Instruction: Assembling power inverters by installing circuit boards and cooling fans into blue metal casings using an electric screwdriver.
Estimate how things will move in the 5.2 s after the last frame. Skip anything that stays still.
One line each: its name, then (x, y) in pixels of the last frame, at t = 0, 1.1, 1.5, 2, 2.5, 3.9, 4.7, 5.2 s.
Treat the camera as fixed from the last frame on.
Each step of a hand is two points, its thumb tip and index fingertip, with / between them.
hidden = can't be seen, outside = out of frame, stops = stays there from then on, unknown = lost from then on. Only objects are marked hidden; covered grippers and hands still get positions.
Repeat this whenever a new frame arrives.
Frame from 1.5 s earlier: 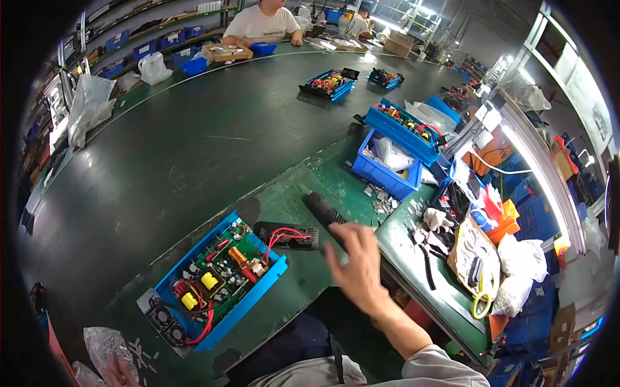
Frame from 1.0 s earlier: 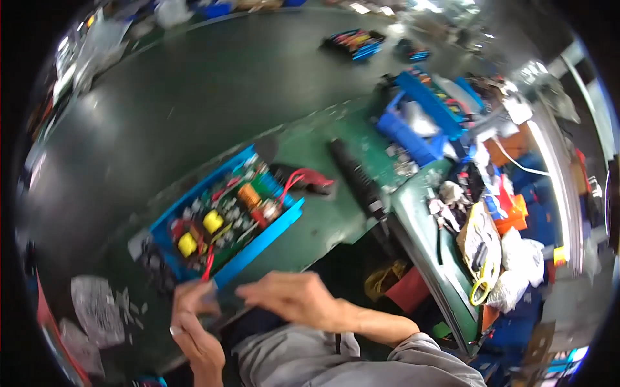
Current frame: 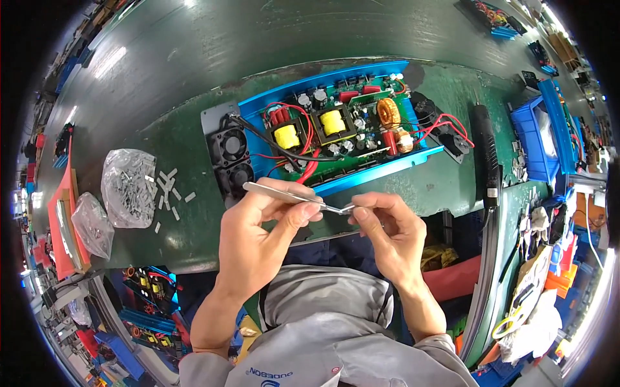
black electric screwdriver: (486, 153) (348, 248) (351, 243) (354, 254) (368, 260) (363, 266) (469, 180) (474, 165)
metal tweezers: (294, 197) (274, 161) (274, 161) (296, 184) (305, 200) (346, 225) (197, 192) (240, 198)
left hand: (308, 206)/(300, 192) (291, 160)/(282, 146) (293, 160)/(284, 146) (310, 183)/(310, 175) (319, 188)/(323, 173) (314, 208)/(332, 173) (248, 175)/(239, 177) (253, 177)/(235, 147)
right hand: (358, 212)/(358, 198) (346, 284)/(355, 259) (367, 272)/(355, 258) (384, 262)/(339, 276) (399, 263)/(347, 288) (392, 271)/(347, 281) (455, 212)/(473, 192) (474, 94)/(475, 88)

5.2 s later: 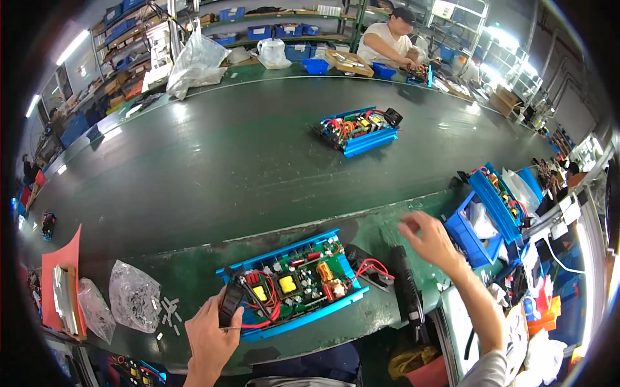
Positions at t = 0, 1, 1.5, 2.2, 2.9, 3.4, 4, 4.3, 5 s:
blue inverter casing with circuit board: (293, 283) (296, 296) (297, 299) (291, 292) (294, 283) (294, 284) (289, 283) (290, 283) (294, 283)
metal tweezers: (229, 328) hidden hidden hidden (252, 287) (203, 331) (260, 347) (222, 347) (200, 339)
blue inverter casing with circuit board: (358, 131) (334, 147) (326, 160) (405, 212) (392, 223) stops
left hand: (237, 315)/(224, 294) (234, 323)/(229, 320) (237, 327)/(229, 321) (232, 326)/(226, 318) (255, 287)/(250, 261) (216, 307)/(206, 294) (268, 330)/(263, 317) (236, 335)/(229, 329) (180, 318)/(182, 317)
right hand: (400, 228)/(403, 220) (356, 156)/(356, 158) (354, 161)/(347, 154) (434, 209)/(430, 201) (298, 327)/(312, 311) (275, 298)/(287, 297) (278, 297)/(291, 293) (276, 298)/(295, 297) (405, 299)/(422, 283)

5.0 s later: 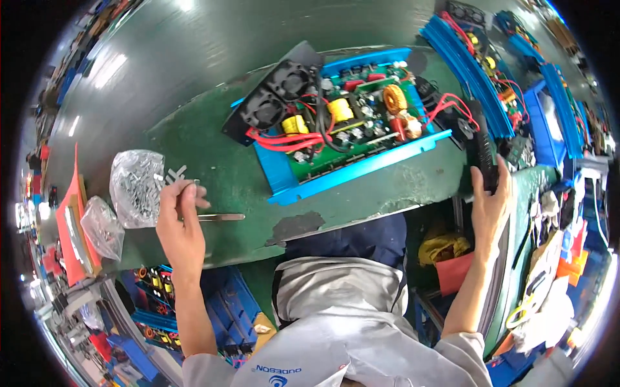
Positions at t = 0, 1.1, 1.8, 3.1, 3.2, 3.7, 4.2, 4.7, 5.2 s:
black electric screwdriver: (483, 150) (352, 239) (360, 258) (382, 254) (375, 251) (343, 240) (340, 242) (349, 253) (349, 255)
small metal clamp strip: (192, 182) (325, 156) hidden hidden hidden hidden hidden hidden hidden
small metal clamp strip: hidden hidden hidden (184, 169) (183, 162) (255, 147) (282, 155) hidden hidden
left hand: (187, 190)/(190, 187) (308, 151)/(314, 146) (314, 171)/(315, 163) (180, 176)/(174, 168) (180, 171)/(175, 167) (248, 156)/(247, 144) (273, 159)/(269, 154) (287, 173)/(289, 164) (289, 206)/(302, 173)
right hand: (478, 169)/(497, 156) (378, 259)/(360, 250) (388, 258)/(341, 285) (409, 263)/(377, 269) (398, 263)/(371, 270) (363, 268)/(351, 250) (355, 268)/(346, 251) (375, 251)/(328, 273) (380, 260)/(333, 279)

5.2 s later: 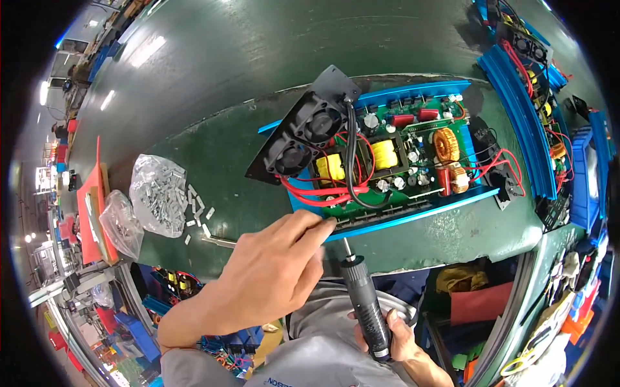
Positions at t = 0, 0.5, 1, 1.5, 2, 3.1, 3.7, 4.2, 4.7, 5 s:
blue inverter casing with circuit board: (389, 160) (389, 160) (389, 160) (389, 160) (391, 158) (420, 181) (398, 162) (401, 158) stops
black electric screwdriver: (365, 305) (371, 298) (434, 274) (432, 279) (455, 278) (521, 209) stops
metal tweezers: (221, 242) (221, 242) (221, 242) (221, 242) (221, 242) (221, 242) (221, 242) (244, 244) (215, 246) (228, 237)
blue inverter casing with circuit board: (518, 29) (518, 29) (518, 29) (494, 29) outside stops
left hand: (312, 257)/(330, 225) (308, 254)/(319, 232) (468, 24)/(476, 17) (479, 29)/(466, 12) (452, 101)/(391, 97) (348, 184)/(368, 215) (337, 209)/(377, 224) (246, 249)/(236, 232) (225, 245)/(214, 241) (227, 241)/(234, 233)
right hand: (395, 311)/(346, 315) (384, 309)/(366, 311) (424, 307)/(427, 283) (419, 314)/(432, 289) (437, 304)/(436, 292) (444, 264)/(475, 224) (493, 54)/(480, 69) (532, 161)/(537, 132) (298, 253)/(276, 237) (201, 184)/(199, 178)

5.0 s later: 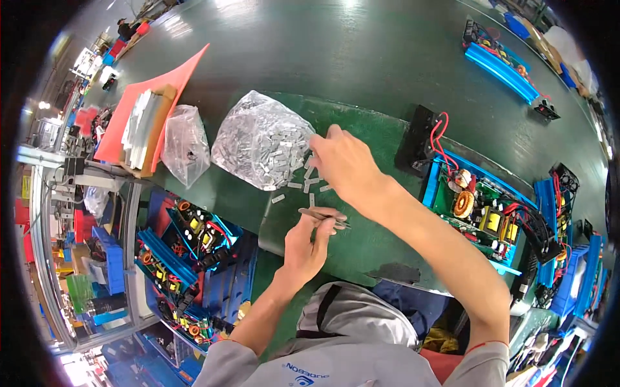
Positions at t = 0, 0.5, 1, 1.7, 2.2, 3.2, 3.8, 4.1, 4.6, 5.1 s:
black electric screwdriver: (524, 276) (524, 276) (524, 276) (525, 267) (456, 313) (437, 314) (442, 316) stops
metal tweezers: (323, 217) (294, 212) (442, 250) (454, 230) (464, 219) (456, 244) (461, 255) (463, 267) (465, 285) hidden
small metal clamp strip: (312, 147) (390, 210) (464, 281) (471, 247) hidden hidden (490, 254) hidden hidden hidden
left hand: (320, 219)/(326, 216) (302, 212)/(304, 204) (448, 258)/(447, 245) (457, 234)/(461, 228) (467, 223)/(472, 212) (462, 245)/(470, 243) (466, 257)/(481, 249) (483, 257)/(495, 250) (464, 265)/(480, 252) (461, 266)/(473, 251)
right hand: (317, 159)/(319, 153) (357, 235)/(358, 220) (458, 288)/(462, 278) (513, 286)/(530, 283) (424, 340)/(434, 328) (447, 323)/(406, 324) (450, 334)/(409, 329) (423, 343)/(415, 328) (447, 339)/(414, 329) (450, 340)/(421, 325)

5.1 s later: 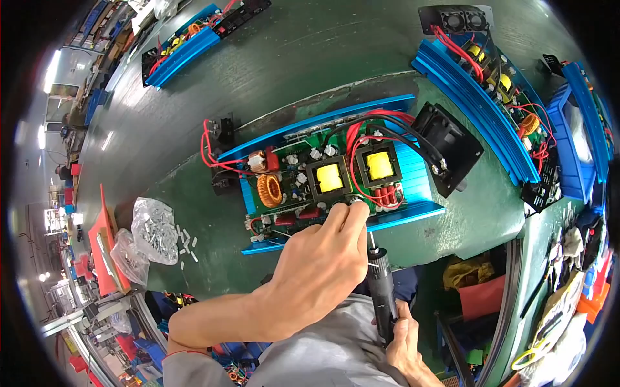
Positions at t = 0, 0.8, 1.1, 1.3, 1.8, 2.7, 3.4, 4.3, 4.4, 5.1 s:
black electric screwdriver: (382, 295) (419, 283) (415, 284) (384, 290) (352, 292) (364, 306) (368, 303) (406, 292) (407, 293) (349, 288)
small metal clamp strip: hidden hidden (199, 236) (178, 235) (305, 205) hidden hidden hidden hidden hidden
left hand: (340, 246)/(350, 218) (259, 246)/(253, 237) (199, 245)/(195, 240) (177, 241)/(176, 237) (286, 212)/(293, 194) (328, 228)/(321, 221) (311, 233)/(327, 225) (260, 235)/(253, 216) (196, 226)/(190, 221) (221, 203)/(219, 181)
right hand: (403, 322)/(380, 305) (439, 304)/(412, 292) (431, 306)/(407, 295) (400, 315)/(379, 299) (376, 318)/(363, 297) (391, 308)/(342, 312) (398, 304)/(344, 319) (428, 307)/(398, 296) (425, 310)/(399, 298) (372, 314)/(361, 296)

